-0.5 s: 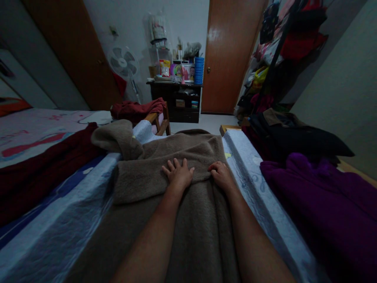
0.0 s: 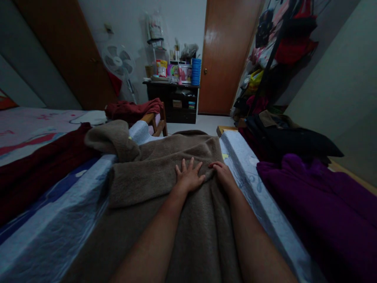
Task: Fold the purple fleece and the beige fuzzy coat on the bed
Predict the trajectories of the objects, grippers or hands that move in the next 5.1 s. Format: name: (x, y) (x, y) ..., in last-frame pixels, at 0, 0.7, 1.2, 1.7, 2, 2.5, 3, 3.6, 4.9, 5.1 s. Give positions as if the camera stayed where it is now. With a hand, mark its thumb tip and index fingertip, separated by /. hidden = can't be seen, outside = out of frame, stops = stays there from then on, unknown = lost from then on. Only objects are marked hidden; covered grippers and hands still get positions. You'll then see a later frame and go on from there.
left hand: (205, 176)/(201, 163) (204, 176)/(200, 162) (198, 151)/(194, 144) (203, 149)/(200, 149) (204, 147)/(202, 148) (196, 152)/(188, 151) (180, 155)/(174, 156) (200, 168)/(200, 159) (203, 173)/(197, 159) (200, 173)/(196, 161)
right hand: (214, 166)/(209, 166) (212, 166)/(207, 157) (206, 165)/(208, 156) (206, 165)/(207, 156) (205, 165)/(209, 155) (205, 165)/(209, 156) (206, 165)/(209, 156) (206, 165)/(208, 156) (202, 151)/(203, 143) (196, 159)/(200, 149)

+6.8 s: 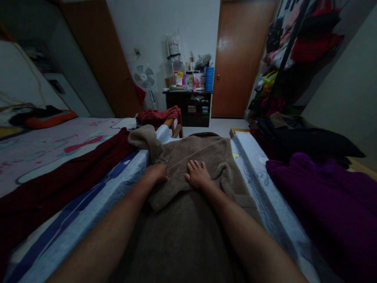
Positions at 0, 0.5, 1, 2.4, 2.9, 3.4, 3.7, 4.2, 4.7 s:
beige fuzzy coat: (186, 198) (185, 207) (187, 205) (185, 208) (185, 208) (187, 208) (187, 209) (186, 210) (184, 214)
left hand: (168, 179)/(166, 171) (160, 179)/(159, 168) (155, 182)/(141, 173) (168, 195)/(165, 183) (167, 194)/(164, 183) (166, 195)/(165, 185) (165, 195)/(165, 187) (168, 200)/(171, 192) (212, 215)/(218, 208)
right hand: (184, 174)/(187, 164) (177, 190)/(178, 178) unknown

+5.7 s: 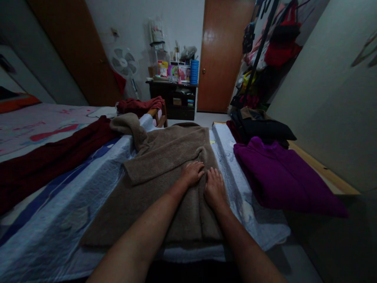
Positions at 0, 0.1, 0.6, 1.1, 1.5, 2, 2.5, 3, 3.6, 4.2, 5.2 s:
left hand: (203, 172)/(205, 166) (203, 172)/(205, 166) (203, 172)/(205, 165) (203, 172)/(205, 166) (204, 172)/(206, 167) (201, 171)/(204, 168) (196, 171)/(202, 169) (194, 172)/(202, 168) (187, 166)/(191, 163) (188, 167)/(191, 164) (142, 164)/(129, 157)
right hand: (209, 182)/(207, 171) (206, 182)/(207, 171) (202, 190)/(207, 176) (202, 200)/(206, 184) (201, 205)/(206, 188) (208, 201)/(205, 194) (206, 164)/(201, 158) (204, 157)/(201, 155) (202, 158)/(201, 151) (203, 159)/(202, 151) (202, 156)/(200, 152)

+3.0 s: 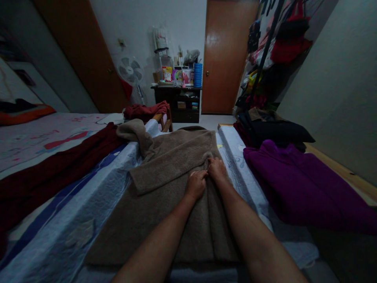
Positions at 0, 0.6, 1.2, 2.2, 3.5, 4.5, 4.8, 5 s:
left hand: (203, 179)/(210, 175) (195, 173)/(199, 170) (195, 174)/(199, 171) (148, 171)/(136, 164) (201, 192)/(212, 184) (192, 164)/(189, 162) (192, 162)/(194, 160) (193, 164)/(193, 159)
right hand: (212, 163)/(208, 160) (210, 164)/(209, 157) (211, 165)/(210, 156) (210, 162)/(207, 158) (212, 152)/(205, 155) (217, 166)/(218, 160) (221, 167)/(222, 158) (223, 170)/(222, 161)

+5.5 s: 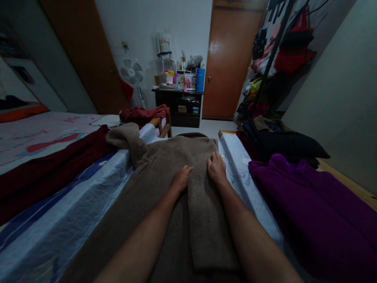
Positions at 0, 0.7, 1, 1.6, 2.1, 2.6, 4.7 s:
beige fuzzy coat: (168, 201) (168, 196) (168, 195) (168, 194) (167, 194) (168, 194) (169, 191)
left hand: (194, 175)/(197, 172) (190, 169)/(194, 168) (191, 172)/(193, 167) (195, 168)/(194, 164) (193, 168)/(198, 161) (198, 172)/(199, 165) (196, 171)/(194, 164)
right hand: (210, 161)/(212, 154) (209, 164)/(211, 157) (208, 165)/(210, 159) (207, 166)/(209, 158) (207, 167)/(209, 159) (208, 169)/(204, 159) unknown

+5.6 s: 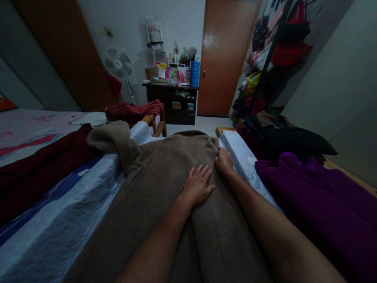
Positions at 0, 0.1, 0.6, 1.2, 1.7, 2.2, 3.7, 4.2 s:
beige fuzzy coat: (170, 200) (170, 199) (170, 194) (169, 197) (168, 201) (168, 203) (168, 220) (164, 235)
left hand: (214, 186)/(214, 171) (214, 186)/(213, 171) (216, 188)/(211, 171) (214, 187)/(207, 170) (210, 184)/(205, 169) (203, 183)/(204, 170) (211, 182)/(207, 170) (215, 230)/(214, 209)
right hand: (216, 156)/(216, 149) (211, 155)/(211, 146) (202, 151)/(205, 144) (203, 152)/(208, 146) (209, 162)/(211, 155) (207, 180)/(215, 168) (211, 236)/(212, 208) (222, 230)/(216, 207)

